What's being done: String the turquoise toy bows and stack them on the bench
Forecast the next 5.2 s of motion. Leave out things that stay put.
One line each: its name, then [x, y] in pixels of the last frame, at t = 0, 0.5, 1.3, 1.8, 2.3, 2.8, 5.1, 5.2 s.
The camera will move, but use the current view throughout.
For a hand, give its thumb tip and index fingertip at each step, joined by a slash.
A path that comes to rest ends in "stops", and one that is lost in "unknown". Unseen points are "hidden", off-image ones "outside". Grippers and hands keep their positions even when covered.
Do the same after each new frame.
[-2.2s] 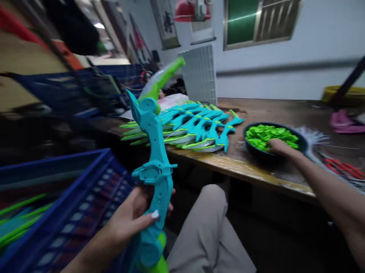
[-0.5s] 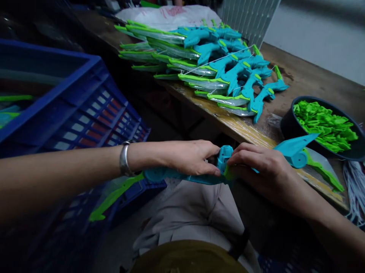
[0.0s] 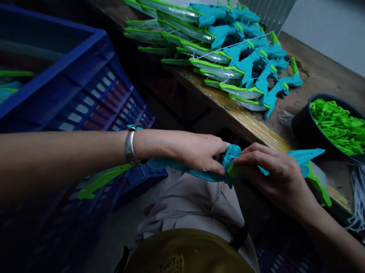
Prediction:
turquoise toy bow with green limbs: [228, 163] [223, 177] [206, 185] [206, 189] [212, 106] [206, 110] hidden hidden
small green plastic insert: [232, 170] [224, 182] [206, 186] [208, 183] hidden hidden hidden hidden
left hand: [222, 173]/[223, 168] [220, 191]/[210, 180] [203, 190]/[206, 181] [193, 189]/[213, 176] [211, 92]/[210, 127] [199, 100]/[212, 116] unknown
right hand: [239, 162]/[233, 167] [222, 183]/[220, 163] [206, 187]/[208, 179] [331, 122]/[324, 124] [339, 111]/[335, 120] [337, 117]/[341, 121] [338, 186]/[331, 185] [355, 196]/[356, 199]

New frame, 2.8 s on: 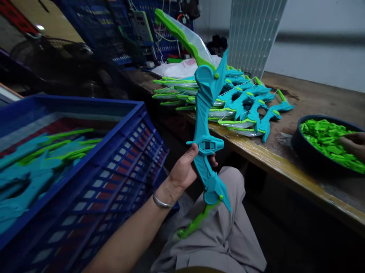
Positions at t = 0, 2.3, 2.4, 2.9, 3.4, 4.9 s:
turquoise toy bow with green limbs: [205, 146] hidden hidden [170, 147] [182, 171] [154, 192]
white bowstring: hidden hidden hidden hidden [284, 185] [292, 206]
small green plastic insert: hidden hidden hidden [175, 140] [182, 175] [152, 197]
right hand: [326, 134]/[331, 138] [364, 208]/[357, 208] outside unknown

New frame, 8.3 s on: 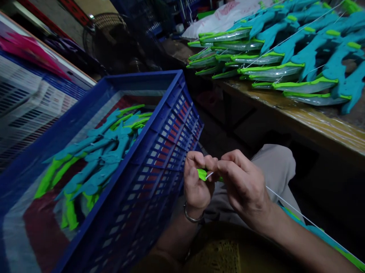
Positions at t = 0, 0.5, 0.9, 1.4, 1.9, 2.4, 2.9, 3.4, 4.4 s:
turquoise toy bow with green limbs: [311, 231] [306, 231] [309, 235] [274, 202] [282, 201] [288, 200] [282, 199] [282, 199] [285, 197]
white bowstring: [279, 198] [276, 200] [278, 208] [292, 182] [321, 181] [280, 170] [277, 170] [278, 169] [276, 170]
left hand: [198, 164]/[203, 166] [196, 167]/[202, 170] [195, 173]/[200, 172] [204, 150]/[212, 150] unknown
right hand: [221, 174]/[210, 172] [217, 178]/[207, 175] [217, 178]/[205, 183] [214, 165]/[209, 164] [241, 110]/[239, 127] [217, 157]/[216, 163] [210, 150]/[216, 152] [211, 158]/[220, 160] [219, 159]/[217, 167]

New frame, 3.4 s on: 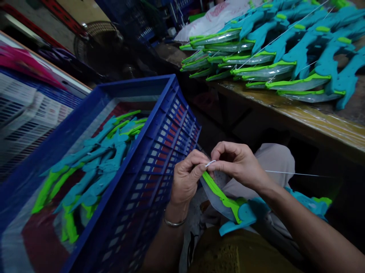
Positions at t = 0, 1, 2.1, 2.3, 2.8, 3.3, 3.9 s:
turquoise toy bow with green limbs: [279, 203] [282, 200] [285, 203] [285, 202] [285, 203] [289, 202] [301, 212]
white bowstring: [274, 172] [272, 173] [268, 171] [267, 171] [269, 172] [273, 172] [285, 176]
left hand: [206, 164]/[210, 167] [210, 165]/[211, 173] [208, 166]/[210, 177] [207, 165]/[209, 176] [209, 167]/[212, 176] [212, 164]/[213, 175] [222, 166]/[222, 178]
right hand: [204, 166]/[215, 166] [213, 165]/[212, 174] [216, 169]/[213, 175] [216, 174]/[208, 175] [214, 169]/[209, 173] [222, 163]/[220, 167] [248, 186]/[251, 201]

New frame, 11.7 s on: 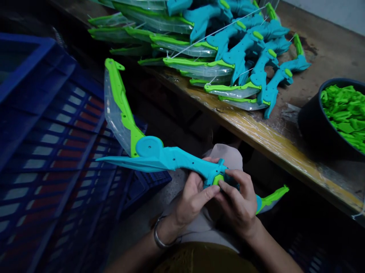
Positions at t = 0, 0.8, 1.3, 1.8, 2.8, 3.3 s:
turquoise toy bow with green limbs: [216, 174] [212, 167] [202, 171] [204, 171] [209, 171] [206, 168]
small green plastic insert: [218, 180] [214, 172] [201, 174] hidden hidden hidden
left hand: [218, 185]/[211, 160] [215, 175]/[207, 157] [196, 168]/[199, 153] unknown
right hand: [218, 189]/[218, 185] [217, 170]/[217, 157] [289, 141]/[289, 131] [325, 120]/[329, 124] [220, 182]/[212, 177] [218, 180]/[209, 175]

